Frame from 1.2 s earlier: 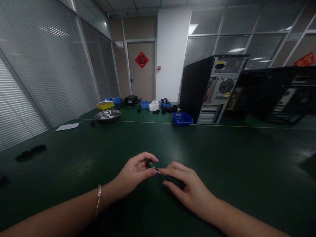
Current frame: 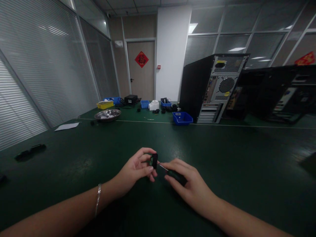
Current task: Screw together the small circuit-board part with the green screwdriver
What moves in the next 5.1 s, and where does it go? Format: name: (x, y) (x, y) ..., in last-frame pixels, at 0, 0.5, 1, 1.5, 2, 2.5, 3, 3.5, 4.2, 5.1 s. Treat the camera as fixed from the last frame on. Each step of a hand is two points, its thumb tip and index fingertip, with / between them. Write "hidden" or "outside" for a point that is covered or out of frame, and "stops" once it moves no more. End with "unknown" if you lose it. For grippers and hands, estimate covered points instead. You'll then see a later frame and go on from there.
green screwdriver: (173, 174) (175, 172) (176, 173) (175, 174) (175, 174) (176, 172) (177, 171) (173, 175) (173, 195) (173, 174)
small black plastic housing: (155, 161) (157, 164) (155, 164) (154, 165) (155, 165) (154, 166) (156, 203) (156, 193) (151, 159) (159, 178)
small green circuit board: (151, 161) (156, 163) (154, 161) (153, 163) (153, 163) (156, 180) (161, 202) (173, 205) (173, 205) (163, 176)
left hand: (155, 169)/(158, 154) (154, 168)/(162, 159) (155, 163)/(159, 160) (154, 166)/(158, 162) (154, 166)/(158, 163) (154, 165)/(158, 164) (162, 194)/(171, 198) (162, 220)/(164, 190) (154, 168)/(154, 154) (165, 193)/(164, 172)
right hand: (169, 178)/(159, 166) (170, 173)/(161, 161) (169, 174)/(160, 163) (169, 173)/(160, 165) (169, 174)/(159, 165) (170, 173)/(161, 163) (171, 171)/(163, 161) (170, 180)/(162, 174) (188, 216)/(167, 203) (164, 181)/(167, 172)

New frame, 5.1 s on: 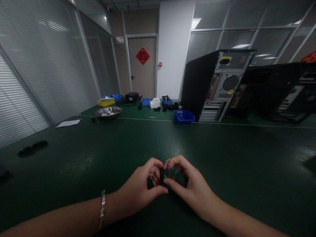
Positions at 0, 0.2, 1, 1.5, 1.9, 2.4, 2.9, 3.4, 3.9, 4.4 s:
green screwdriver: (175, 173) (176, 172) (176, 175) (181, 168) (181, 169) (180, 170) (173, 170) stops
small black plastic housing: (161, 176) (161, 176) (164, 173) (138, 142) (125, 136) (132, 139) (155, 161) (153, 162) stops
small green circuit board: (165, 174) (165, 175) (166, 173) hidden hidden hidden hidden (153, 160) stops
left hand: (168, 192)/(166, 171) (169, 193)/(165, 172) (165, 174)/(162, 168) (138, 141)/(142, 140) (123, 136)/(127, 134) (132, 139)/(135, 138) (154, 158)/(160, 155) (156, 165)/(162, 159) stops
right hand: (166, 180)/(169, 171) (165, 180)/(170, 171) (167, 181)/(168, 175) (173, 170)/(170, 162) (173, 171)/(170, 170) (172, 171)/(169, 171) (171, 175)/(163, 165) (172, 174)/(163, 163) (171, 175)/(162, 164) (171, 176)/(162, 166)

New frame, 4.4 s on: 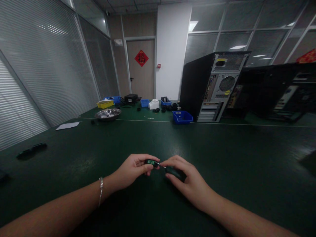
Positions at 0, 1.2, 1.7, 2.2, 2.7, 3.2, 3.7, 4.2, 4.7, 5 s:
green screwdriver: (171, 170) (171, 169) (170, 168) (171, 169) (171, 170) (172, 167) (171, 168) (171, 169) (173, 180) (172, 180)
small black plastic housing: (152, 164) (150, 159) (150, 153) (153, 161) (154, 164) (158, 179) (158, 194) (156, 189) (154, 169) (156, 169)
small green circuit board: (151, 163) (150, 158) (150, 153) (153, 159) (153, 163) (159, 177) (161, 189) (167, 190) stops
left hand: (154, 167)/(160, 161) (152, 162)/(153, 156) (150, 158)/(155, 152) (153, 161)/(159, 159) (153, 162)/(159, 163) (159, 178)/(162, 178) (161, 190)/(169, 186) (159, 222)/(164, 183) (156, 180)/(158, 162) (158, 181)/(159, 164)
right hand: (169, 175)/(159, 165) (170, 173)/(160, 162) (169, 172)/(161, 164) (170, 173)/(160, 162) (169, 174)/(159, 164) (170, 170)/(163, 160) (170, 170)/(162, 161) (171, 174)/(163, 166) (178, 196)/(165, 183) (173, 199)/(165, 184)

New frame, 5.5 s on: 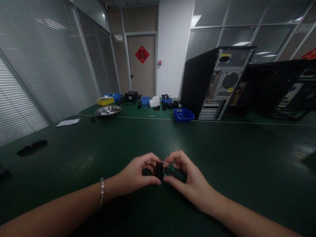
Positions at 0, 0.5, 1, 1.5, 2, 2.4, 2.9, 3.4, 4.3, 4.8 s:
small black plastic housing: (159, 170) (160, 176) (161, 173) (159, 170) (161, 170) (161, 170) (113, 131) (112, 132) (154, 157) (154, 161)
small green circuit board: (164, 170) (164, 177) (163, 175) (160, 171) (162, 172) hidden hidden hidden hidden (154, 160)
left hand: (162, 186)/(164, 166) (166, 194)/(165, 172) (165, 185)/(165, 173) (160, 173)/(163, 162) (164, 179)/(165, 169) (165, 179)/(166, 171) (112, 129)/(115, 128) (109, 132)/(113, 130) (154, 155)/(158, 155) (158, 168)/(162, 158)
right hand: (167, 178)/(169, 164) (165, 182)/(166, 169) (165, 182)/(167, 169) (166, 179)/(166, 168) (168, 179)/(165, 173) (167, 179)/(165, 173) (167, 178)/(166, 171) (167, 179)/(165, 172) (172, 169)/(163, 156) (169, 172)/(159, 158)

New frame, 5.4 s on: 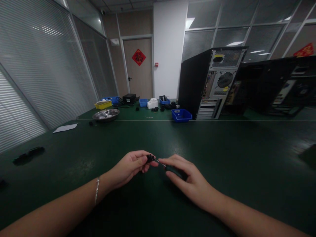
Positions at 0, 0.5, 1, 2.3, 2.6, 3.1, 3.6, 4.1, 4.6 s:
small black plastic housing: (150, 159) (151, 161) (153, 164) (153, 165) (153, 165) (152, 165) (153, 167) (153, 162) (149, 160)
left hand: (150, 157)/(154, 158) (152, 165)/(154, 158) (153, 168)/(155, 160) (153, 170)/(155, 162) (153, 170)/(155, 163) (154, 171)/(156, 163) (155, 173)/(156, 165) (154, 168)/(156, 160) (153, 164)/(153, 159)

